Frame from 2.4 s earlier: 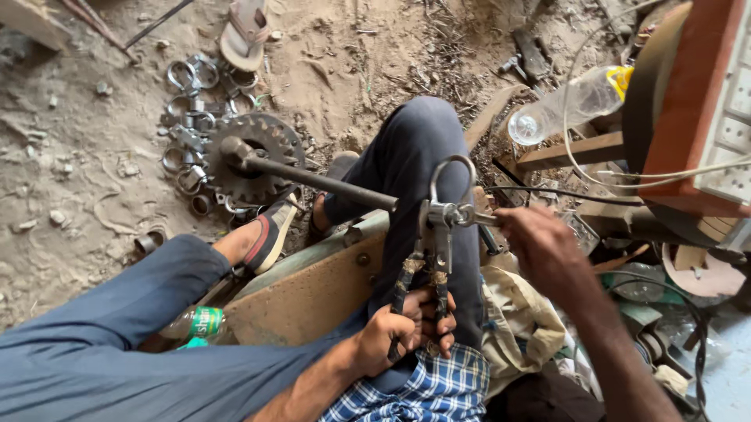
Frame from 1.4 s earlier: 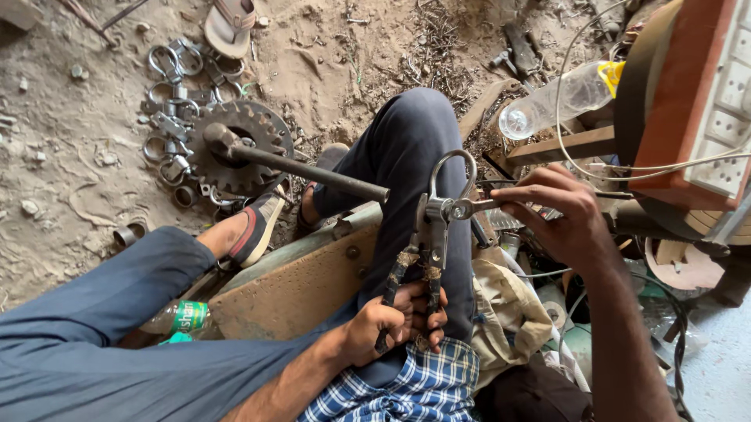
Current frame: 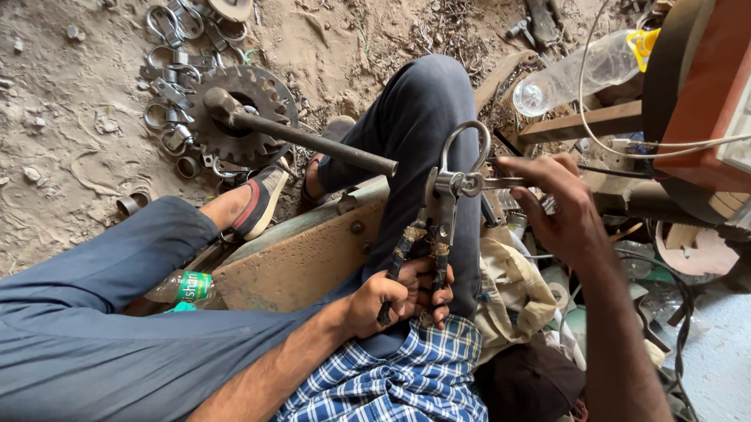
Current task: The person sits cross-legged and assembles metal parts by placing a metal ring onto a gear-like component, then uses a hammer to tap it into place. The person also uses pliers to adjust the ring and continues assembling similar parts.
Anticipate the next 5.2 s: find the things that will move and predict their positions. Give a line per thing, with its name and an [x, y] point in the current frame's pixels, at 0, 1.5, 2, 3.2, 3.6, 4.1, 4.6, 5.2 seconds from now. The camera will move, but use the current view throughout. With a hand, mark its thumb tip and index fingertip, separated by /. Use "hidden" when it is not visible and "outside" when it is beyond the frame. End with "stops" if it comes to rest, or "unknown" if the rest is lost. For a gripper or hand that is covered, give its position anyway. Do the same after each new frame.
small open-ended wrench: [502, 183] [496, 182] [478, 221] [499, 206] [479, 211] [512, 177] [500, 175] [490, 167]
left hand: [399, 306]/[448, 279] [395, 307]/[448, 283] [425, 309]/[459, 265] [410, 297]/[451, 277] [410, 299]/[451, 274] [417, 305]/[450, 278] [436, 313]/[452, 293] [436, 310]/[469, 287]
right hand: [509, 190]/[503, 167] [511, 190]/[510, 178] [479, 231]/[484, 230] [496, 206]/[498, 197] [473, 220]/[479, 215] [506, 198]/[503, 199] [478, 188]/[471, 192] [459, 187]/[475, 181]

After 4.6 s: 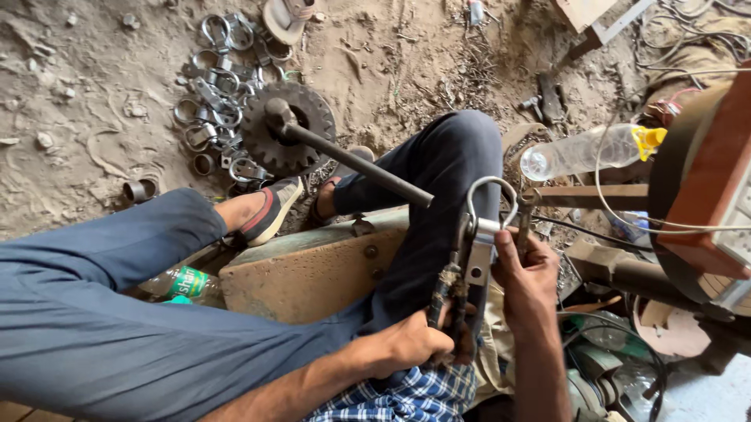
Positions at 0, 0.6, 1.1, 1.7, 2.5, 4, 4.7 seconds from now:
small open-ended wrench: [523, 227] [515, 219] [547, 235] [535, 224] [522, 245] [522, 233] [501, 251]
left hand: [444, 348]/[460, 331] [444, 346]/[476, 328] [420, 323]/[467, 313] [420, 322]/[467, 316] [427, 330]/[470, 314] [427, 327]/[468, 313] [452, 326]/[455, 319]
right hand: [503, 235]/[493, 238] [486, 232]/[498, 229] [556, 238]/[558, 240] [531, 223]/[545, 217] [520, 244]/[526, 262] [528, 243]/[527, 232] [497, 275]/[491, 274]

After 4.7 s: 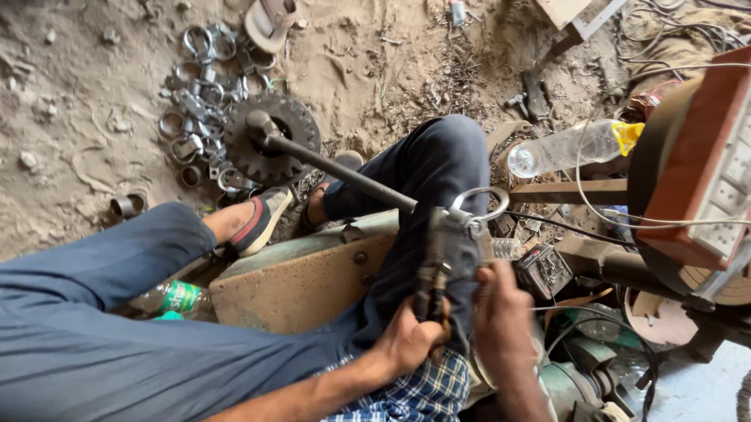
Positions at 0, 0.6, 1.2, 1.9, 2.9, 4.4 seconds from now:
pliers with black taped handles: [433, 272] [437, 275] [344, 265] [322, 283] stops
small open-ended wrench: [486, 252] [509, 236] [535, 219] [480, 210] [464, 196] [375, 153]
left hand: [441, 329]/[445, 322] [443, 327]/[447, 313] [301, 294]/[311, 257] [337, 191]/[345, 174] [325, 185]/[322, 183] [202, 200]/[202, 203]
right hand: [482, 277]/[477, 275] [526, 244]/[508, 258] [537, 234]/[516, 253] [487, 216]/[476, 229] [471, 197]/[464, 209] [311, 185]/[319, 151]

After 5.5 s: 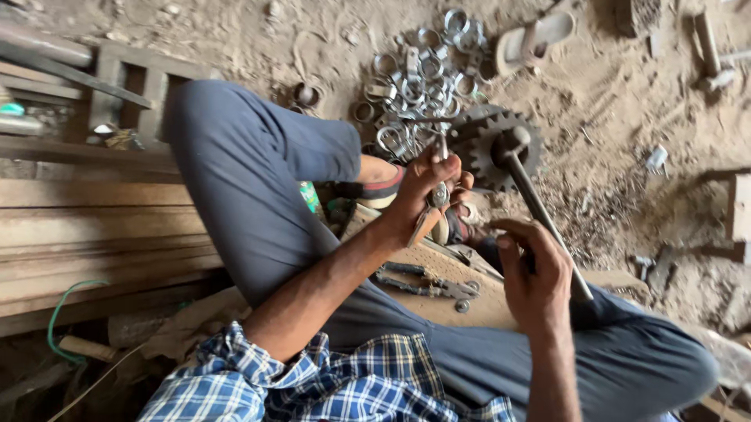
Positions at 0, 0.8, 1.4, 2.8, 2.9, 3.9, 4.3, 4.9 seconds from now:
small open-ended wrench: [512, 239] [470, 225] [458, 258] [479, 267] [483, 268] [465, 274] stops
steel ring clamp with bolt and tab: [439, 188] [440, 212] [439, 206] [436, 211] [435, 216] [449, 235] [448, 234] [471, 235]
left hand: [452, 160]/[442, 168] [457, 165]/[445, 191] [454, 158]/[428, 172] [455, 167]/[427, 183] [456, 170]/[433, 188] [475, 205]/[440, 212] [475, 205]/[438, 208] [496, 238]/[465, 222]
right hand: [506, 233]/[500, 221] [477, 236]/[475, 228] [463, 272]/[463, 260] [477, 272]/[478, 262] [484, 271]/[488, 261] [469, 282]/[473, 279] [458, 279]/[465, 264] [464, 282]/[450, 268]

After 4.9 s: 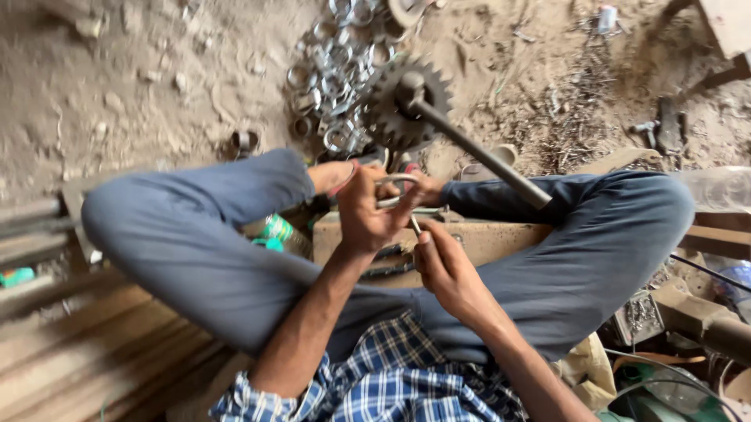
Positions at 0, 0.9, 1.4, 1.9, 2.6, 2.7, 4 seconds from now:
pliers with black taped handles: [397, 268] [397, 268] [426, 257] [444, 242] [462, 244] [463, 249] [467, 270]
small open-ended wrench: [417, 227] [472, 198] [481, 195] [560, 200] [556, 203] [550, 206] [564, 231]
steel ring clamp with bolt and tab: [397, 191] [452, 218] [456, 212] [519, 207] [512, 200] [507, 200] [491, 213]
left hand: [420, 182]/[387, 181] [431, 244]/[422, 209] [404, 268]/[399, 263] [432, 286]/[449, 238] [443, 280]/[457, 236] [448, 282]/[445, 235] [461, 306]/[493, 269]
right hand: [421, 237]/[407, 229] [469, 201]/[453, 199] [468, 196]/[456, 203] [541, 214]/[525, 205] [523, 206]/[520, 201] [511, 207]/[515, 202] [564, 237]/[581, 223]

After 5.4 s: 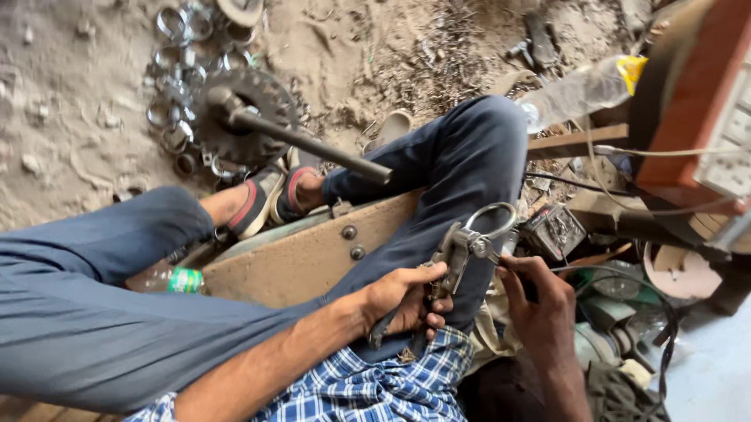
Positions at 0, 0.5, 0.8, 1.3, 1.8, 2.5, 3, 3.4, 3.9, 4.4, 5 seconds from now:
pliers with black taped handles: [432, 285] [432, 279] [438, 281] [452, 286] [459, 293] [458, 289] [448, 282] [448, 282] [449, 278] stops
small open-ended wrench: [506, 261] [479, 265] [501, 274] [520, 260] [551, 260] [516, 263] [518, 250] [530, 252] [521, 250] [510, 264] [500, 269]
steel ring clamp with bolt and tab: [476, 240] [468, 233] [475, 241] [494, 247] [516, 246] [502, 241] [491, 241] [489, 243] [488, 241] stops
left hand: [444, 264]/[446, 286] [445, 263]/[462, 284] [456, 268]/[459, 290] [472, 291]/[475, 300] [461, 327]/[490, 297] [453, 321]/[483, 303] [467, 279]/[475, 299] [459, 295]/[472, 299] [463, 288]/[473, 298] stops
right hand: [502, 269]/[509, 259] [477, 271]/[486, 260] [482, 280]/[505, 268] [489, 252]/[488, 265] [522, 255]/[515, 245] [493, 258]/[505, 243] [545, 251]/[515, 238] [530, 251]/[531, 243] [514, 252]/[518, 240] [505, 264]/[514, 273] [502, 278]/[497, 292]

